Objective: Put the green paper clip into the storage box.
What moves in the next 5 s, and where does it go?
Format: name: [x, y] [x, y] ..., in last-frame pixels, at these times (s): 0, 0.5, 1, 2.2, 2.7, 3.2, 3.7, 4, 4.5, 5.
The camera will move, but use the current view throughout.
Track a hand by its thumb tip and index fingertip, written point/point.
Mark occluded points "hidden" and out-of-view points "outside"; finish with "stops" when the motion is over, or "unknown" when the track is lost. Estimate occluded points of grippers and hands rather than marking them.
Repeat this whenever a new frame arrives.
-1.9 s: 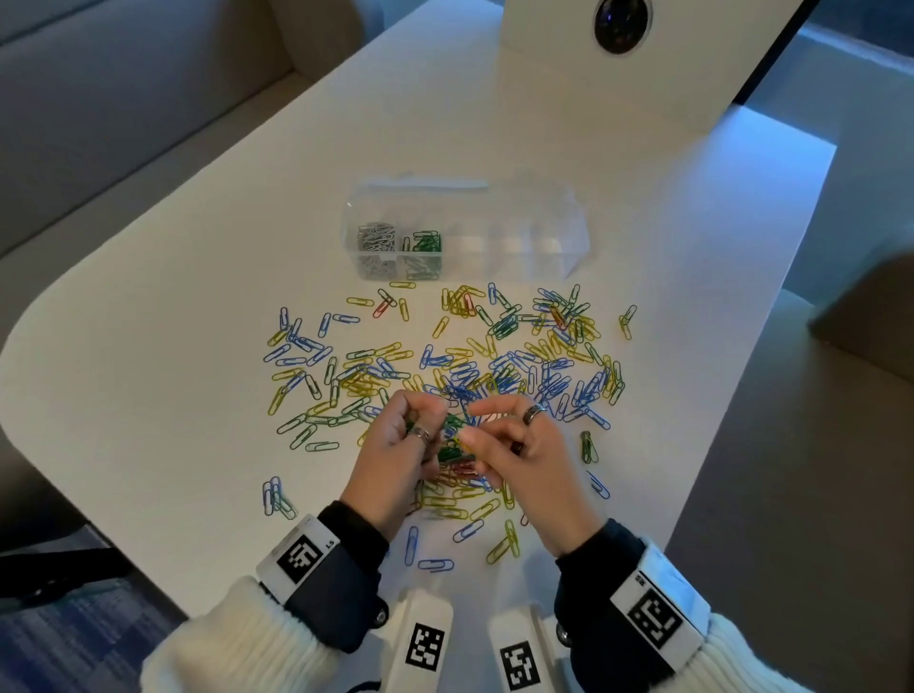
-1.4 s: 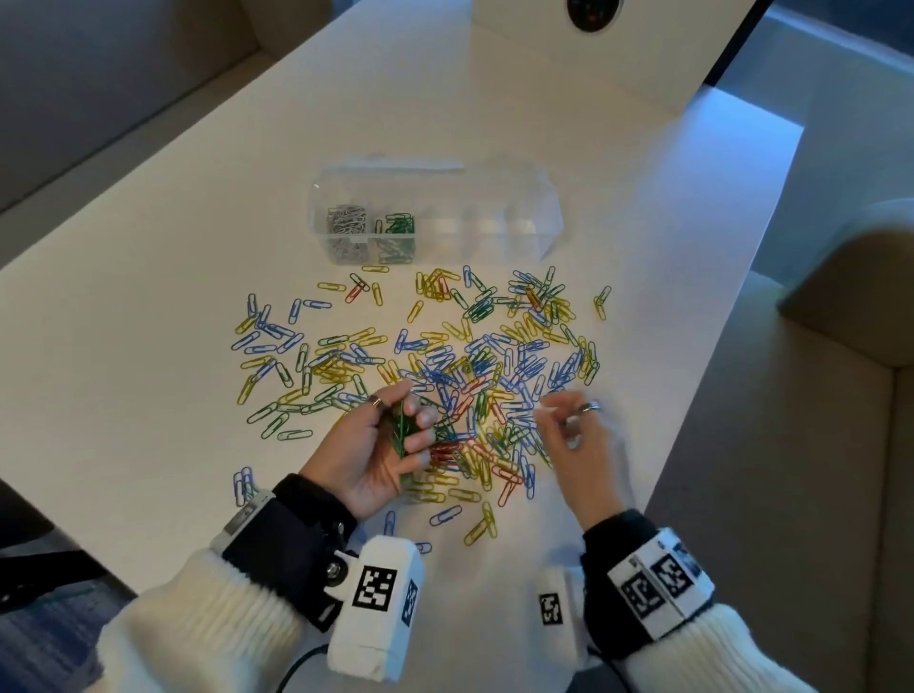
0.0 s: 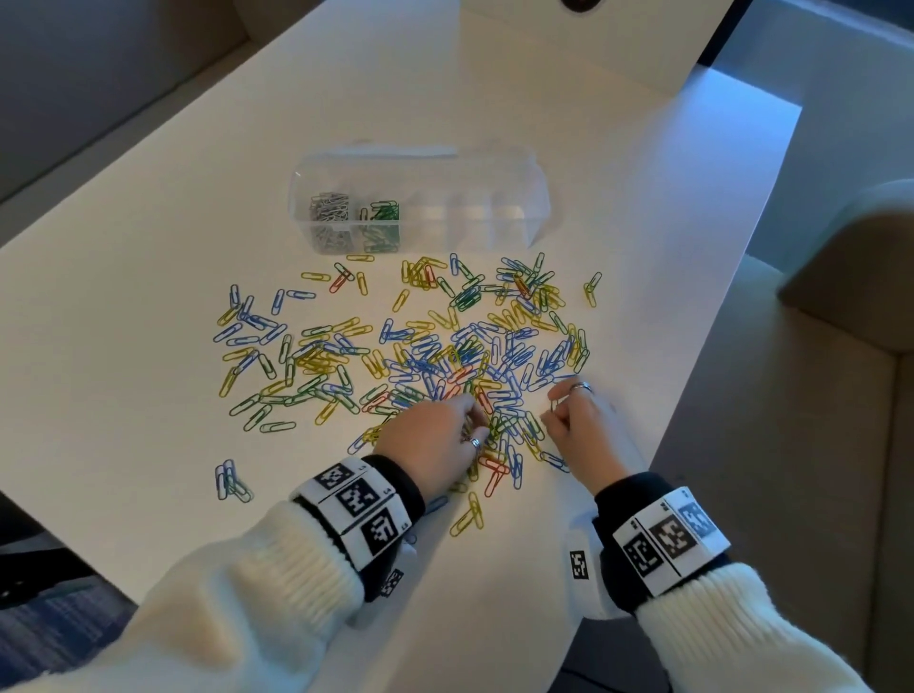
bunch of green paper clips: hidden hidden hidden hidden [385, 404] [365, 419] hidden hidden hidden hidden
left hand: [490, 419]/[483, 416] [503, 407]/[481, 394] [494, 407]/[467, 386] [426, 346]/[415, 364] [398, 374]/[394, 386] [381, 378]/[408, 363] [221, 351]/[212, 384] [271, 422]/[240, 391] [278, 403]/[261, 405] [274, 400]/[262, 410]
right hand: [548, 407]/[552, 416] [545, 406]/[557, 403] [549, 403]/[556, 397] [518, 415]/[533, 424] [497, 371]/[511, 377] [355, 396]/[346, 383] [286, 370]/[268, 356] [294, 404]/[267, 349] [283, 381]/[284, 364] [284, 378]/[288, 366]

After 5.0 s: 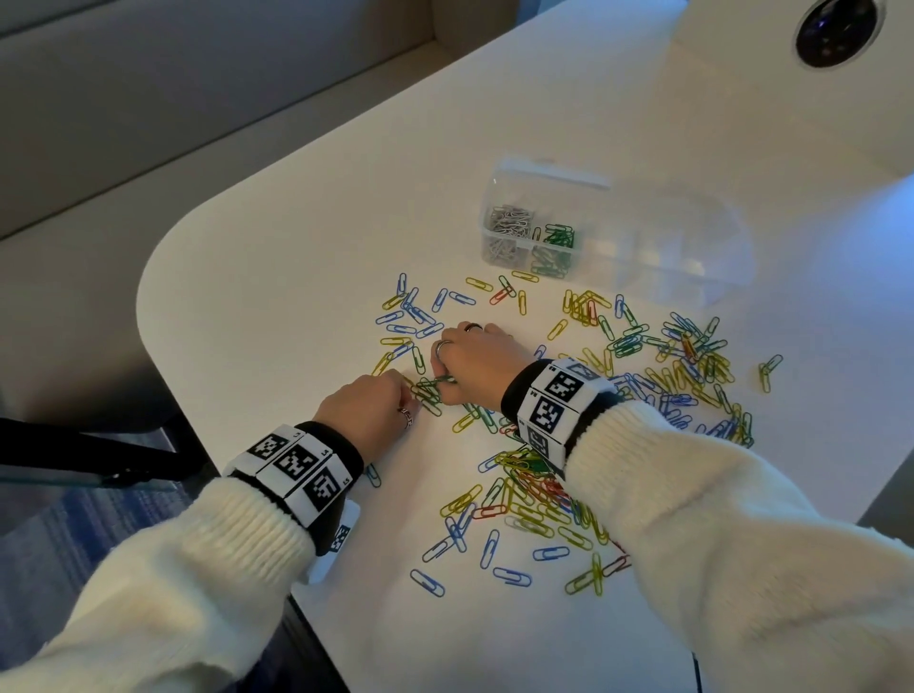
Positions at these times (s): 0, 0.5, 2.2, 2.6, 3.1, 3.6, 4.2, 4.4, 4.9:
bunch of green paper clips: hidden [396, 365] hidden [563, 233] stops
left hand: [417, 394]/[401, 399] [422, 338]/[403, 359] [546, 184]/[532, 203] [536, 143]/[545, 185] [425, 409]/[448, 375] [436, 398]/[441, 385] [429, 365]/[440, 362] [427, 370]/[439, 368] [466, 401]/[466, 388]
right hand: [435, 377]/[436, 364] [470, 348]/[477, 355] [631, 285]/[633, 246] [634, 289]/[641, 244] [499, 365]/[485, 356] [473, 421]/[482, 406] [493, 414]/[499, 407] [494, 412]/[499, 402] [501, 387]/[504, 383]

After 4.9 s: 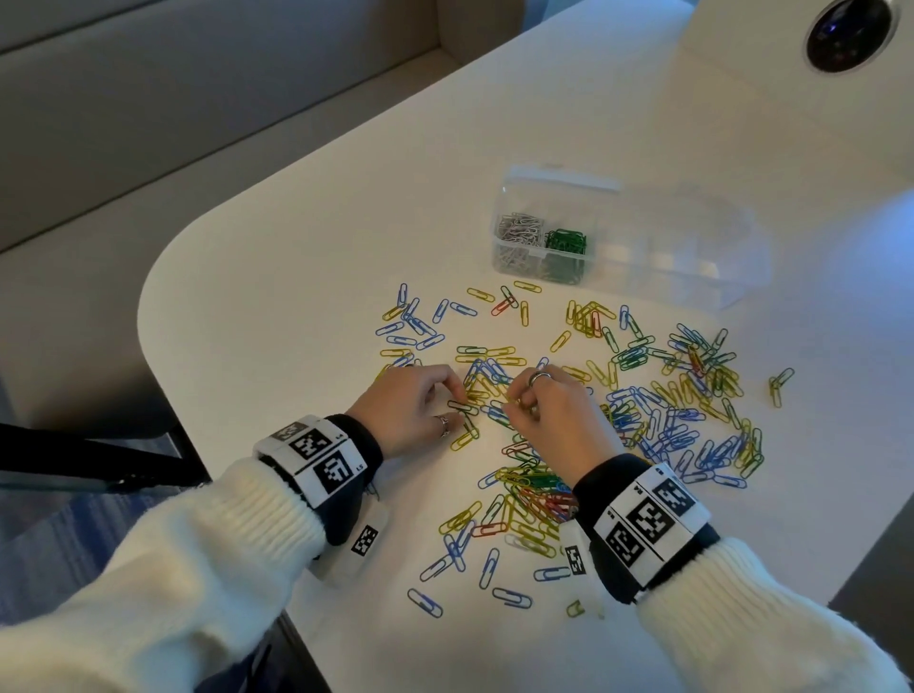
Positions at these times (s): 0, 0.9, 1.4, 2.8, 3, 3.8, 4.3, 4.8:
bunch of green paper clips: hidden hidden hidden [364, 361] [359, 361] [342, 360] [334, 379] hidden
small bunch of green paper clips: hidden hidden hidden [546, 375] [538, 393] hidden hidden [641, 464]
left hand: [467, 414]/[466, 402] [446, 381]/[451, 390] [485, 407]/[476, 402] [382, 349]/[402, 340] [385, 350]/[407, 366] [363, 343]/[355, 348] [348, 359]/[336, 370] [455, 372]/[426, 408]
right hand: [502, 401]/[506, 396] [533, 396]/[535, 413] [491, 416]/[512, 410] [538, 395]/[553, 387] [537, 412]/[550, 390] [385, 455]/[388, 435] [420, 426]/[431, 439] [632, 413]/[627, 447]

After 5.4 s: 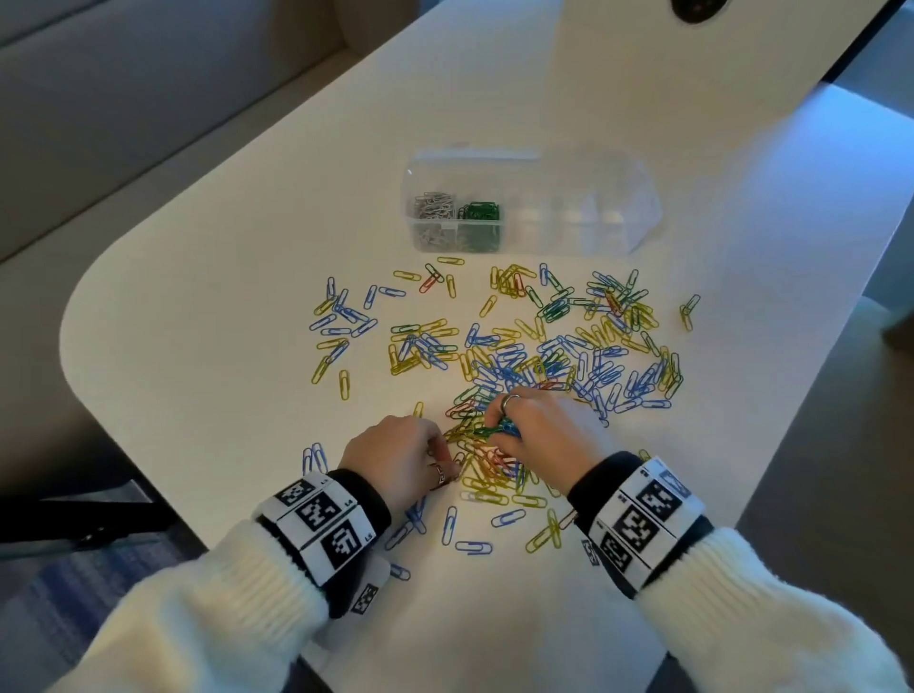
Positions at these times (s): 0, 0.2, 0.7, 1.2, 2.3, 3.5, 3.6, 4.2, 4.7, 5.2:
bunch of green paper clips: hidden hidden hidden [430, 402] [471, 197] hidden hidden hidden hidden hidden
left hand: [466, 456]/[449, 456] [463, 451]/[444, 443] [467, 444]/[450, 448] [440, 362]/[464, 378] [473, 188]/[497, 173] [493, 405]/[497, 386] [503, 404]/[503, 384] [507, 380]/[496, 379] [479, 347]/[487, 325] [458, 334]/[484, 331]
right hand: [482, 422]/[484, 416] [488, 412]/[488, 407] [503, 392]/[499, 397] [469, 373]/[470, 381] [559, 246]/[569, 196] [543, 368]/[544, 364] [550, 366]/[557, 362] [570, 356]/[569, 356] [563, 355]/[562, 358] [553, 367]/[532, 348]

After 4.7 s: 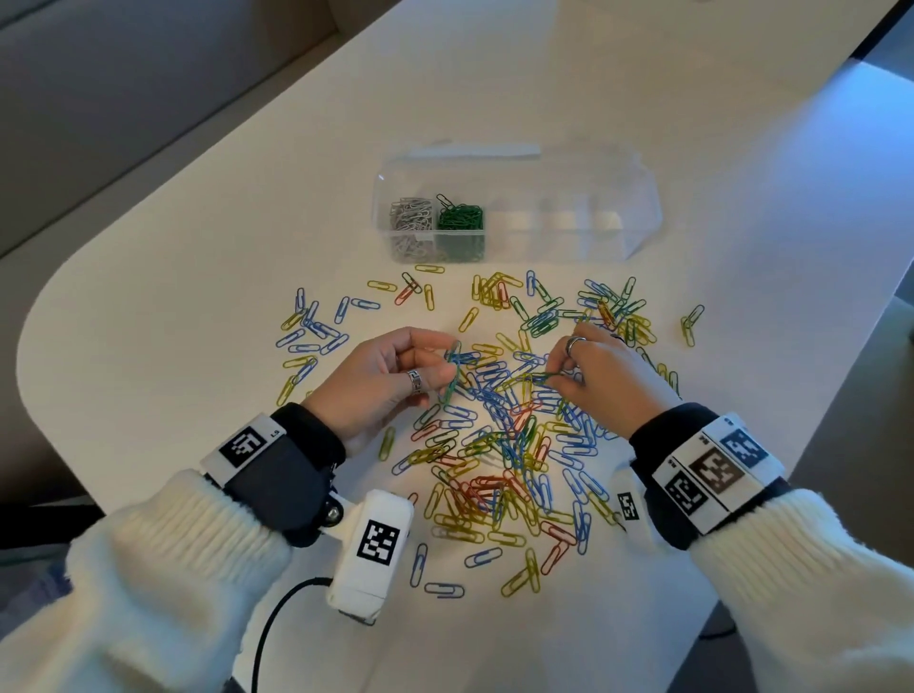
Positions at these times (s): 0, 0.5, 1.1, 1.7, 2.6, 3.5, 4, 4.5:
bunch of green paper clips: [450, 374] [430, 372] [455, 380] [463, 372] hidden hidden hidden [361, 429]
left hand: [450, 372]/[458, 348] [426, 358]/[454, 356] [439, 365]/[482, 359] [455, 364]/[471, 357] [375, 366]/[375, 389] [438, 430]/[436, 426] [425, 431]/[420, 442] [349, 447]/[362, 423]
right hand: [548, 374]/[548, 377] [532, 395]/[508, 374] [456, 392]/[466, 389] [473, 377]/[484, 389] [519, 392]/[522, 401] [460, 395]/[467, 406] [518, 354]/[470, 371] [514, 389]/[486, 384]

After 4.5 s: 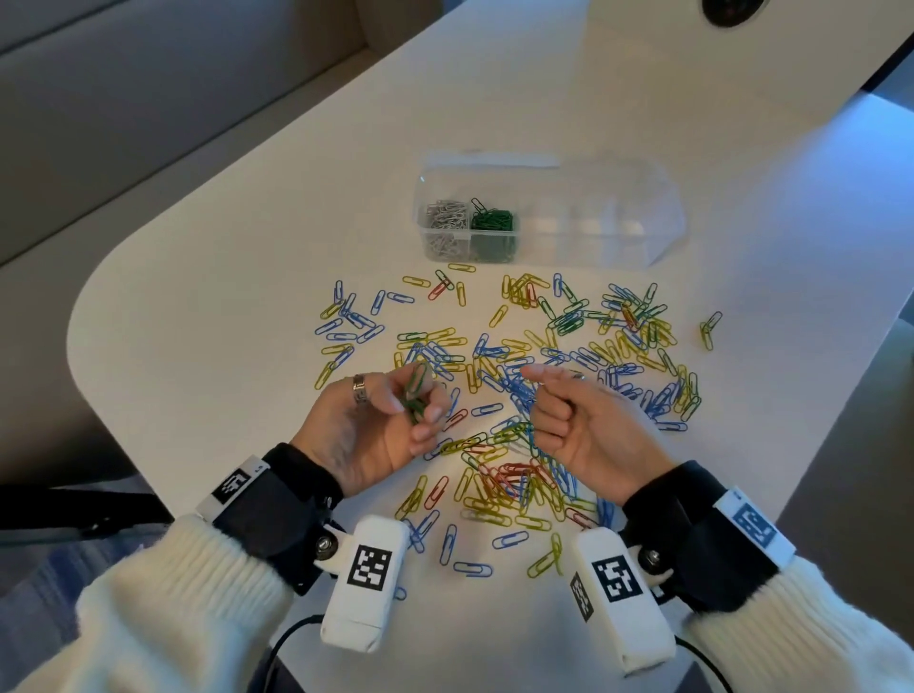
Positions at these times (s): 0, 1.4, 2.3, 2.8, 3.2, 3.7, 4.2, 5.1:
bunch of green paper clips: [416, 402] hidden [420, 376] [414, 360] [370, 375] [397, 380] hidden hidden
left hand: [407, 415]/[413, 398] [402, 326]/[403, 330] [418, 342]/[458, 339] [413, 330]/[445, 328] [374, 342]/[384, 337] [401, 348]/[432, 342] [478, 296]/[474, 325] [547, 285]/[550, 291]
right hand: [546, 378]/[522, 372] [465, 329]/[457, 342] [446, 353]/[461, 355] [452, 253]/[437, 254] [434, 268]/[448, 266] [420, 316]/[428, 318] [585, 299]/[577, 295] [603, 297]/[585, 316]

